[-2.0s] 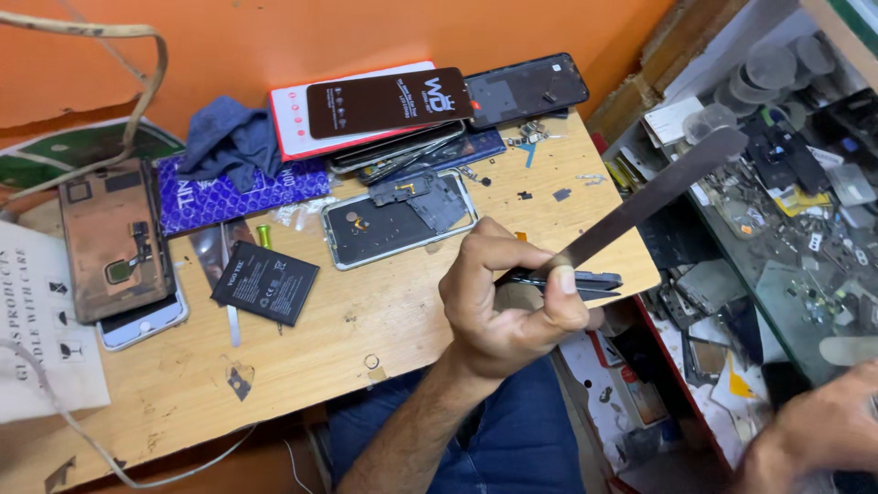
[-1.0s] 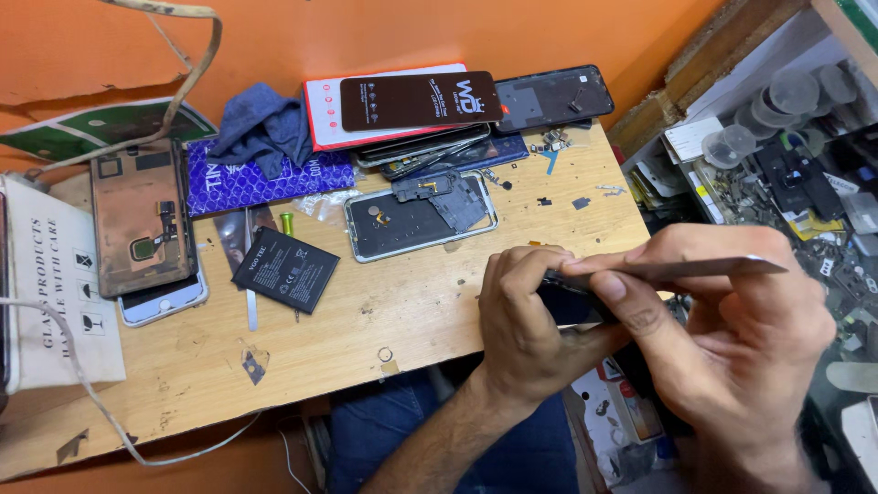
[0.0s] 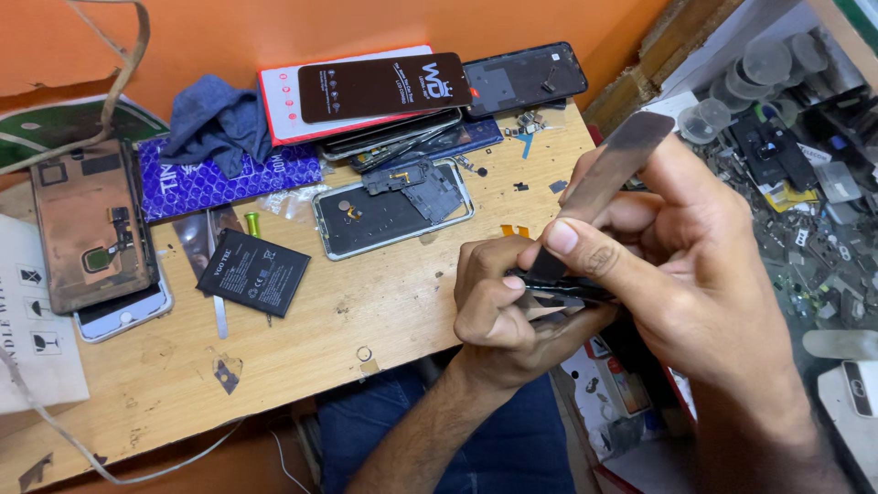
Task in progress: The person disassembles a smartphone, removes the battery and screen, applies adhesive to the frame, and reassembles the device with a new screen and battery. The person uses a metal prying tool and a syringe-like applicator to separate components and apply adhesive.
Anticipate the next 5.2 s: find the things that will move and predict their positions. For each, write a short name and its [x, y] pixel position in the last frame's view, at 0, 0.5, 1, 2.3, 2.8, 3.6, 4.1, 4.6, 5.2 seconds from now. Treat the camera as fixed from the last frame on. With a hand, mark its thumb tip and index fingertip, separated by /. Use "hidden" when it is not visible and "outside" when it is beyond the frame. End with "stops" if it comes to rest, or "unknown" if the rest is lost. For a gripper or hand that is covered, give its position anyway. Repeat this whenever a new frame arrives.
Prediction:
flat metal prying tool: [604, 185] [587, 168] [608, 244] hidden hidden [635, 201] [654, 151] [657, 188] [755, 195]
black phone frame with grey inner plate: [565, 288] [566, 278] [555, 270] hidden hidden [518, 241] [524, 243] [527, 244] [530, 239]
phone screen with orange flex cable: [551, 307] [558, 297] [553, 286] hidden hidden [514, 255] [518, 258] [526, 259] [530, 254]
left hand: [617, 283]/[520, 286] [617, 285]/[518, 265] [619, 282]/[523, 243] [582, 272]/[506, 239] [558, 256]/[499, 229] [572, 253]/[533, 235] [566, 255]/[540, 244] [567, 258]/[540, 231] [569, 252]/[542, 225]
right hand: [558, 232]/[566, 160] [547, 212]/[543, 128] [580, 240]/[589, 215] [507, 220]/[511, 217] [483, 217]/[497, 205] [578, 226]/[608, 190] [584, 201]/[603, 146] [584, 221]/[614, 184] [696, 193]/[746, 195]

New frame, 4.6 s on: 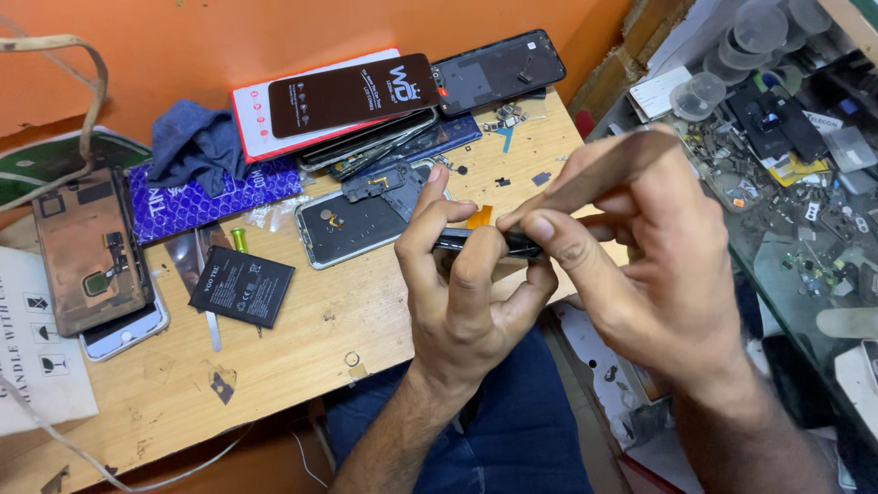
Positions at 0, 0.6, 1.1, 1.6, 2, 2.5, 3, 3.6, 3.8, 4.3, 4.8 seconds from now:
flat metal prying tool: [593, 182] [701, 184] [661, 235] [660, 236] [636, 201] [680, 257] [548, 237] [561, 235] stops
black phone frame with grey inner plate: [494, 243] [497, 237] [497, 236] [495, 237] [491, 235] [479, 232] [472, 227] [474, 246] [474, 261] stops
phone screen with orange flex cable: [494, 258] [498, 253] [500, 252] [498, 253] [495, 254] [475, 251] [473, 247] [472, 259] [470, 276] [470, 287] [466, 290]
translucent squeeze bottle with green needle tip: [852, 324] [852, 324] [852, 324] [852, 324] [852, 324] [852, 324] [852, 324] [852, 324] [830, 324] [776, 232] [839, 178]
left hand: [540, 253]/[499, 230] [541, 247]/[502, 224] [543, 249]/[502, 225] [542, 249]/[501, 223] [538, 246]/[500, 228] [536, 245]/[506, 229] [511, 235]/[489, 238] [541, 267]/[507, 258] [541, 296]/[508, 267] [525, 298]/[508, 274] [497, 306]/[502, 270]
right hand: [540, 217]/[567, 178] [649, 181]/[702, 179] [589, 222]/[659, 210] [583, 223]/[646, 209] [581, 220]/[624, 197] [625, 239]/[677, 234] [549, 262]/[558, 233] [836, 337]/[840, 366] [813, 328]/[807, 325] [660, 266]/[699, 236] [669, 289]/[650, 252]

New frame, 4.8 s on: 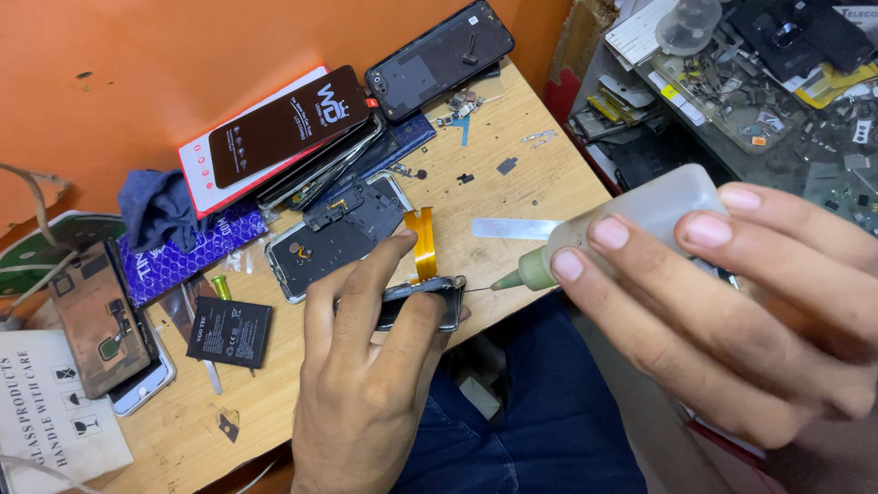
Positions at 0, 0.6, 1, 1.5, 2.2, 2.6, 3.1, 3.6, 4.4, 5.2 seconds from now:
black phone frame with grey inner plate: [409, 292] [405, 292] [406, 292] [396, 283] [419, 256] [414, 264] [414, 271] [437, 281] [442, 290] [443, 294]
phone screen with orange flex cable: [402, 322] [397, 329] [396, 332] [392, 319] [413, 280] [405, 289] [395, 282] [413, 277] [394, 298] [391, 300]
translucent squeeze bottle with green needle tip: [624, 226] [585, 245] [584, 255] [572, 216] [589, 221] [571, 198] [581, 197] [591, 150] [453, 160] [436, 193]
left hand: [445, 331]/[435, 297] [442, 329]/[434, 298] [445, 329]/[437, 297] [476, 313]/[436, 297] [455, 277]/[429, 270] [453, 279]/[422, 278] [425, 325]/[403, 308] [405, 350]/[416, 300] [414, 346]/[423, 315] [416, 351]/[416, 307]
right hand: [602, 303]/[564, 268] [658, 350]/[554, 324] [677, 341]/[561, 325] [599, 266]/[573, 230] [611, 233]/[633, 193] [607, 222]/[651, 149] [610, 221]/[652, 144] [629, 175]/[615, 122] [598, 238]/[507, 215] [580, 282]/[506, 250]

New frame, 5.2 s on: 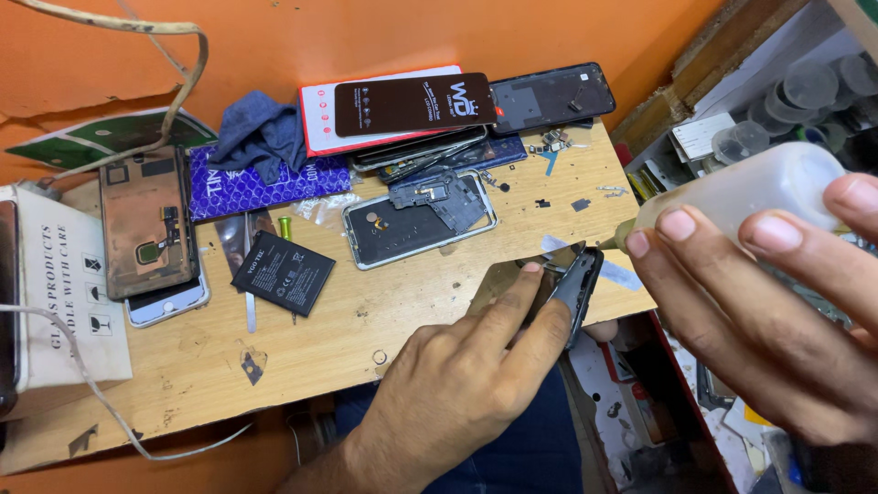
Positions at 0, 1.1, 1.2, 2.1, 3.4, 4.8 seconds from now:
black phone frame with grey inner plate: [576, 291] [581, 298] [579, 298] [580, 304] [555, 305] [527, 286]
phone screen with orange flex cable: [521, 284] [523, 288] [522, 289] [521, 287] [520, 293] [498, 274]
translucent squeeze bottle with green needle tip: [734, 199] [744, 204] [736, 205] [734, 213] [680, 233] hidden
left hand: [531, 334]/[547, 295] [534, 328]/[542, 300] [530, 328]/[540, 299] [530, 331]/[536, 307] [496, 324]/[523, 301] [486, 331]/[522, 283]
right hand: [701, 312]/[654, 268] [739, 316]/[673, 285] [735, 315]/[668, 284] [729, 331]/[663, 293] [665, 260]/[708, 231] [534, 352]/[623, 264]

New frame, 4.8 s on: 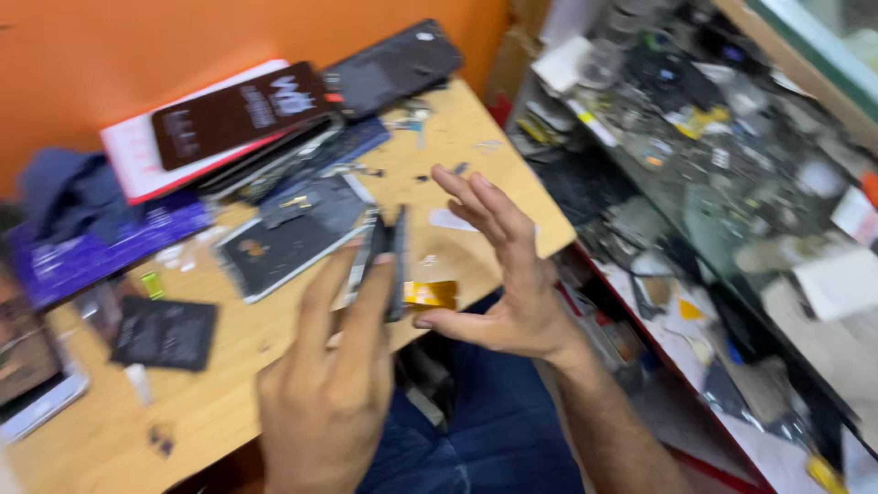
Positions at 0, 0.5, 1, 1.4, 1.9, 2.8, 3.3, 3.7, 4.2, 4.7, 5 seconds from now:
black phone frame with grey inner plate: [397, 263] [401, 238] [429, 237] [434, 234] [431, 241] [437, 259] [437, 280] [457, 279] [495, 299] [479, 344] [479, 335]
phone screen with orange flex cable: [362, 261] [366, 233] [385, 235] [375, 224] [359, 225] [353, 221] [300, 240] [311, 244] [296, 246] [269, 268] [254, 273]
left hand: [372, 323]/[385, 263] [395, 276]/[368, 256] [422, 307]/[397, 255] [411, 287]/[392, 258] [395, 289]/[379, 244] [383, 278]/[365, 225] [364, 273]/[339, 229] [385, 299]/[349, 234] [377, 298]/[339, 240] [325, 292]/[295, 260] [302, 290]/[263, 262]
right hand: [438, 326]/[483, 212] [375, 288]/[372, 179] [418, 271]/[423, 179] [427, 277]/[429, 190] [432, 276]/[433, 191] [394, 288]/[451, 217] [393, 308]/[483, 236] [416, 309]/[520, 233] [465, 330]/[563, 240] [439, 394]/[509, 297] [457, 396]/[513, 299]

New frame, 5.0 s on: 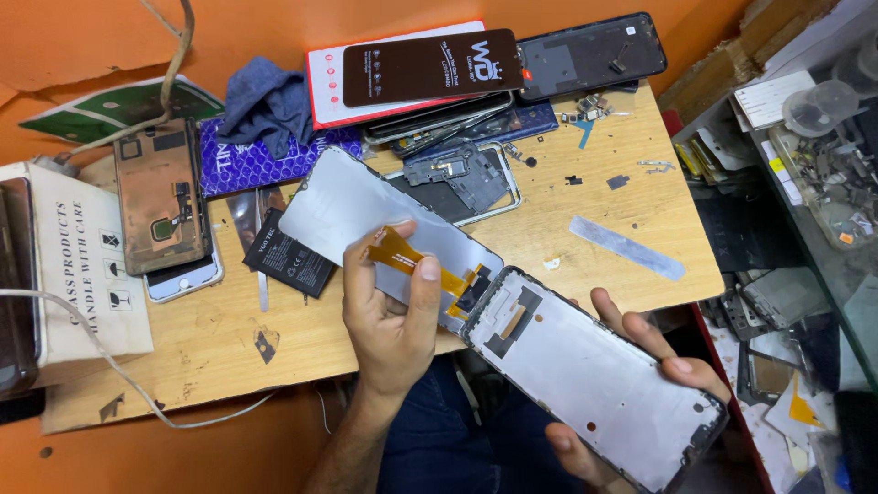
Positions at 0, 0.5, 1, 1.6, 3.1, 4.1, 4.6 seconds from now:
black phone frame with grey inner plate: [597, 380] [574, 354] [556, 357] [555, 355] [551, 400] [571, 381] [580, 382]
phone screen with orange flex cable: [391, 236] [380, 242] [345, 271] [342, 288] [365, 365] [377, 309] [400, 285]
left hand: [428, 267]/[401, 227] [429, 269]/[382, 230] [417, 282]/[359, 270] [414, 289]/[355, 282] [432, 344]/[408, 330] [445, 316]/[390, 312] [458, 317]/[418, 289]
right hand: [549, 430]/[653, 358] [647, 403]/[629, 317] [631, 390]/[618, 331] [633, 386]/[623, 333] [569, 428]/[546, 391] [525, 378]/[600, 456] [539, 367]/[606, 443]

